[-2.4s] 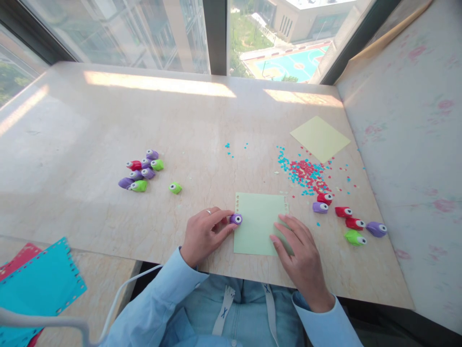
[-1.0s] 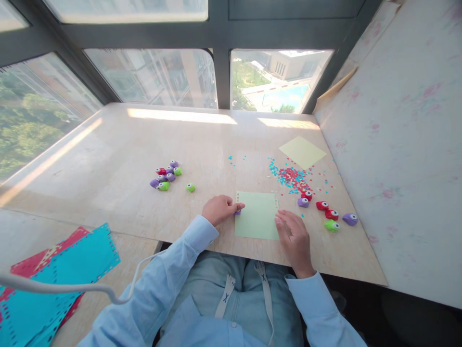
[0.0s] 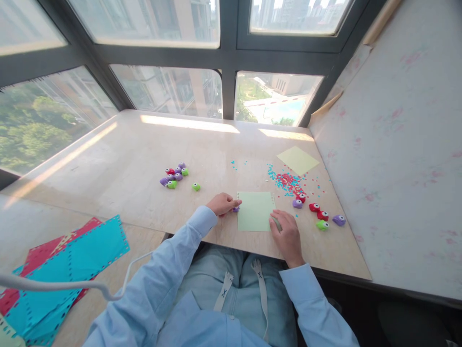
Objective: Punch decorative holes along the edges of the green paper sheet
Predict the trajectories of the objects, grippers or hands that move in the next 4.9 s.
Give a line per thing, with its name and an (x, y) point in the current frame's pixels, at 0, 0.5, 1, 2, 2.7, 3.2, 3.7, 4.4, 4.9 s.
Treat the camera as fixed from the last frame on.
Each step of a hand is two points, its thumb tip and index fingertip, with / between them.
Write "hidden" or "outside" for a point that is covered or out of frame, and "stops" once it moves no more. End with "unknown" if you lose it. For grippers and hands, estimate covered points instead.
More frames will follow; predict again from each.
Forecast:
purple craft punch: (236, 208) (225, 203) (217, 192) (279, 210) (282, 205) (280, 203) (279, 202) stops
left hand: (242, 201)/(230, 209) (232, 205)/(224, 200) (223, 193)/(218, 191) (276, 221)/(270, 206) (277, 231)/(264, 202) (275, 230)/(264, 203) (276, 231)/(263, 202) (276, 233)/(265, 203) (274, 223)/(266, 200)
right hand: (273, 219)/(270, 215) (274, 220)/(270, 216) (277, 220)/(274, 216) (279, 211)/(280, 206) (285, 207)/(278, 200) (284, 205)/(278, 197) (283, 204)/(277, 197) (279, 204)/(276, 197) (278, 205)/(276, 200)

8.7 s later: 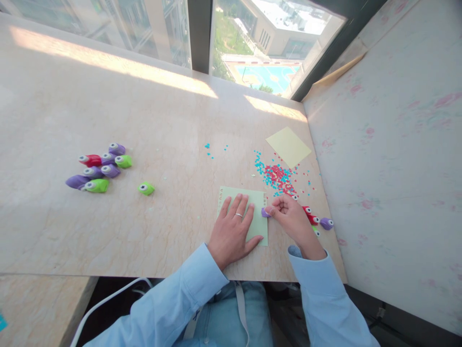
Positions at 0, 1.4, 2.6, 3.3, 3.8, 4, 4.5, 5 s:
purple craft punch: (265, 212) (267, 212) (286, 216) stops
left hand: (262, 238)/(254, 206) (262, 238)/(253, 207) (262, 235)/(252, 206) (178, 215)/(180, 207) (196, 216)/(197, 217) (197, 214)/(196, 217) (191, 213)/(193, 216) (196, 213)/(197, 216)
right hand: (265, 208)/(273, 207) (270, 205)/(270, 207) (267, 232)/(262, 223) (270, 233)/(265, 227) stops

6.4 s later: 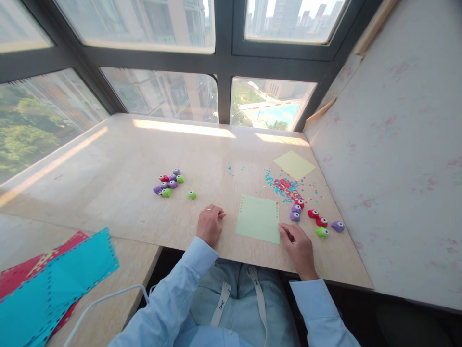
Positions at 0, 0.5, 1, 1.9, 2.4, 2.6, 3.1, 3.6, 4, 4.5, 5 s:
green craft punch: (191, 195) (191, 195) (191, 195) (191, 195) (191, 195) (191, 195) (204, 201) (233, 210) stops
left hand: (221, 213)/(223, 217) (220, 206)/(218, 210) (248, 197)/(241, 199) (270, 183)/(271, 182) (198, 194)/(195, 189) (192, 197)/(189, 188) (206, 202)/(204, 198) (234, 214)/(234, 210) (237, 217)/(237, 205) stops
right hand: (282, 228)/(278, 227) (282, 229)/(278, 227) (282, 228)/(278, 226) (283, 228)/(277, 226) (282, 229)/(277, 227) (281, 229)/(278, 227) (281, 229)/(277, 227) (281, 228)/(278, 227) (283, 228)/(284, 220) (276, 230)/(281, 221) (276, 226)/(278, 217)

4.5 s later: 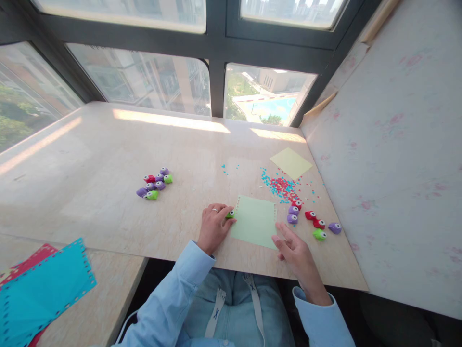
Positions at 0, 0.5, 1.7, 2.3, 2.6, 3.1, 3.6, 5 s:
right hand: (274, 235)/(278, 224) (275, 233)/(275, 221) (263, 219)/(262, 214) (271, 220)/(270, 220) (272, 221)/(271, 221) (273, 221)/(269, 221) (272, 221)/(269, 221) (269, 214)/(266, 213)

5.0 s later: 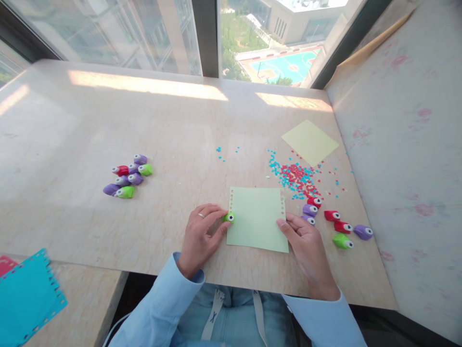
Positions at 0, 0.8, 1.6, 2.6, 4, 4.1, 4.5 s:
left hand: (228, 222)/(228, 214) (227, 221)/(228, 212) (228, 221)/(230, 212) (227, 222)/(230, 213) (237, 205)/(221, 216) stops
right hand: (278, 219)/(273, 213) (275, 222)/(270, 215) (275, 220)/(270, 214) (285, 224)/(289, 208) (289, 239)/(284, 229) stops

